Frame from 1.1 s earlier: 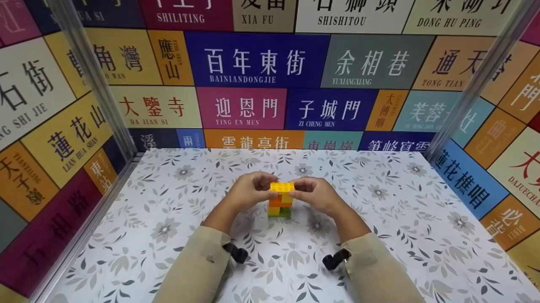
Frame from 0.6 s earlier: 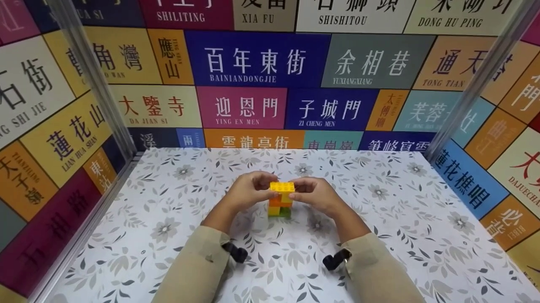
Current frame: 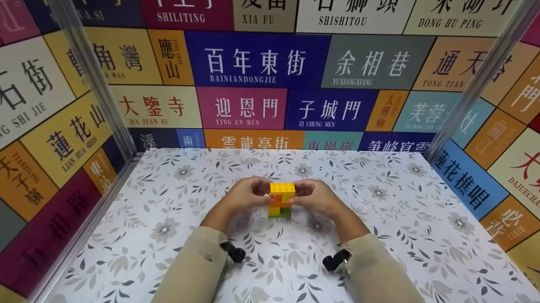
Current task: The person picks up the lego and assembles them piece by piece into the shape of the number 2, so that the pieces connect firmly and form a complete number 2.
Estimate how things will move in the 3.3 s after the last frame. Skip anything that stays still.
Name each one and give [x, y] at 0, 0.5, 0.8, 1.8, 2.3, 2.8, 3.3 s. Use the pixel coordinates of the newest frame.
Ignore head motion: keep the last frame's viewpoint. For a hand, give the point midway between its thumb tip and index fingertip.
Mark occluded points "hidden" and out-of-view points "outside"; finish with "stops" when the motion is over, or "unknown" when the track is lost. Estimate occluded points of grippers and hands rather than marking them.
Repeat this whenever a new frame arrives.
left hand: [279, 189] [277, 196] [277, 196] [275, 187] [278, 188] [275, 187] [267, 167]
right hand: [294, 190] [294, 192] [294, 191] [298, 184] [300, 183] [300, 183] [304, 173]

